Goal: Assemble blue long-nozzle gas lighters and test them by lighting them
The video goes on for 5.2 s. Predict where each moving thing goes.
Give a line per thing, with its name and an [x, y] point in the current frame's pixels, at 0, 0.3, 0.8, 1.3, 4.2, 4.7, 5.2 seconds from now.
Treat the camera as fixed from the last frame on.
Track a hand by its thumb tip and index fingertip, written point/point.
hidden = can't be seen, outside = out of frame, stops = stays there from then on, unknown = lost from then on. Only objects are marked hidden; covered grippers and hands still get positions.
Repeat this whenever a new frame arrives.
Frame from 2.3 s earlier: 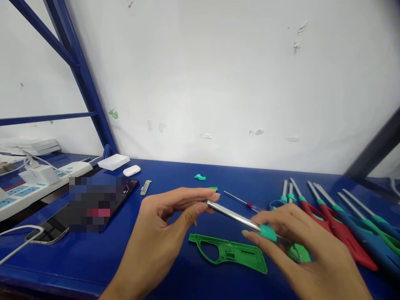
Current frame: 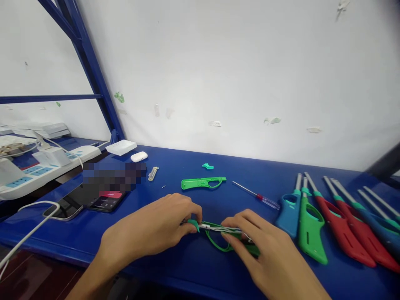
green lighter casing half: [230, 238] [229, 239] [228, 236] [229, 236] [236, 231] hidden hidden
left hand: [196, 228]/[201, 231] [194, 228]/[200, 229] [186, 219]/[196, 221] [185, 215]/[198, 220] [184, 224]/[197, 222] [178, 191]/[186, 187] [183, 180]/[191, 180]
right hand: [227, 233]/[221, 231] [225, 235]/[220, 234] [222, 236]/[217, 235] [220, 241]/[218, 230] unknown

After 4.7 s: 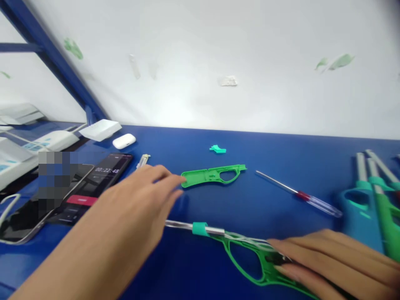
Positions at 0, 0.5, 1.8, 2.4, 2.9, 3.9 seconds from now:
metal lighter nozzle with teal collar and white wires: hidden hidden [205, 234] [229, 237] [157, 229] [161, 230]
green lighter casing half: hidden hidden [273, 267] [275, 271] [277, 278] [277, 276]
small teal plastic trigger: [217, 149] [217, 149] [257, 220] [253, 247] [276, 262] [271, 257]
left hand: [173, 197]/[186, 186] [180, 179]/[193, 174] [275, 222]/[250, 206] [247, 221]/[255, 233] [247, 241]/[270, 248] [254, 243]/[265, 244]

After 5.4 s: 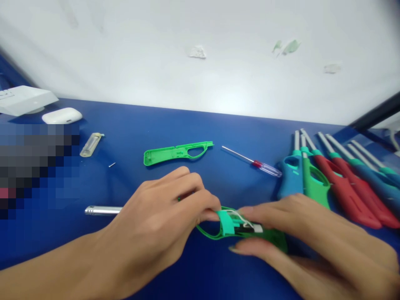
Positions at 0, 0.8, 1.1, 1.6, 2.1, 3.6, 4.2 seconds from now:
metal lighter nozzle with teal collar and white wires: [114, 211] [115, 211] [117, 210] [114, 210] [120, 211] [122, 211] [123, 212]
green lighter casing half: [236, 232] [233, 231] [232, 233] [234, 233] [237, 219] stops
small teal plastic trigger: [227, 223] [224, 222] [224, 219] [225, 223] [224, 228] [220, 230] [220, 234]
left hand: [205, 206]/[215, 217] [204, 200]/[212, 212] [206, 199]/[215, 211] [214, 215]/[221, 215] [204, 211]/[215, 226] [195, 221]/[211, 227] [192, 217]/[212, 228]
right hand: [245, 239]/[246, 222] [244, 228]/[257, 237] [246, 222]/[245, 229] [255, 221]/[253, 227] [253, 233]/[249, 244] [243, 242]/[242, 240] [240, 246]/[243, 249]

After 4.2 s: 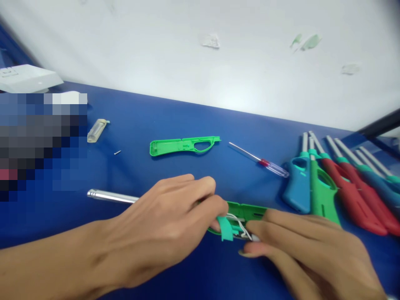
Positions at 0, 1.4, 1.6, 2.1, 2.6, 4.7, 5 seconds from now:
metal lighter nozzle with teal collar and white wires: [129, 199] [131, 198] [131, 197] [133, 191] [133, 190] [200, 185] [201, 185]
small teal plastic trigger: [226, 228] [230, 230] [232, 229] [231, 214] [230, 212] [231, 206] [232, 206]
left hand: [199, 210]/[217, 222] [195, 207]/[221, 223] [199, 205]/[224, 220] [205, 197]/[229, 204] [216, 202]/[229, 205] unknown
right hand: [248, 241]/[248, 245] [258, 237]/[263, 264] [260, 240]/[268, 270] [248, 233]/[259, 228] [240, 218]/[234, 211] [239, 216]/[234, 205] [241, 215]/[234, 207]

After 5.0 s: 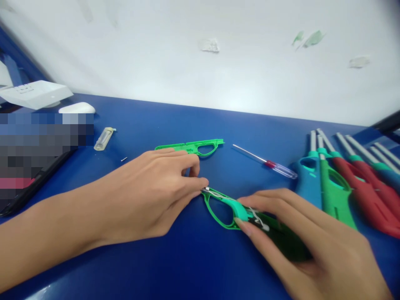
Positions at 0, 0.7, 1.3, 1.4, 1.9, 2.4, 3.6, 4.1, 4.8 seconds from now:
metal lighter nozzle with teal collar and white wires: [206, 189] [208, 197] [132, 189] [133, 189] [133, 189] [133, 190] stops
right hand: [249, 219]/[241, 211] [250, 223]/[245, 212] [248, 222]/[244, 211] [247, 221]/[243, 211] [246, 219]/[248, 213] [247, 221]/[249, 211] [233, 221]/[237, 210] [244, 226]/[244, 225] [244, 224]/[237, 218]

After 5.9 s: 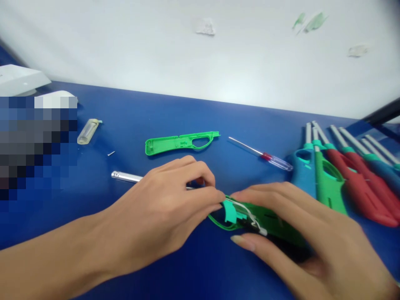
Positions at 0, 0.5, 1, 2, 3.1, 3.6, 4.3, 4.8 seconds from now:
metal lighter nozzle with teal collar and white wires: [136, 179] [140, 180] [149, 181] [156, 180] stops
small teal plastic trigger: [231, 212] [233, 212] [240, 214] [243, 212] [242, 211] [242, 211] [238, 206] [237, 204]
left hand: [214, 196]/[224, 202] [234, 218]/[229, 207] [230, 214]/[243, 212] [232, 213]/[235, 216] [228, 214]/[239, 216] [225, 216]/[237, 218] [220, 214]/[229, 222] [207, 215]/[231, 218]
right hand: [242, 232]/[240, 208] [259, 229]/[260, 222] [256, 223]/[259, 220] [255, 220]/[249, 220] [253, 210]/[252, 219] [246, 206]/[247, 218] [246, 207]/[251, 218] [248, 203]/[250, 213]

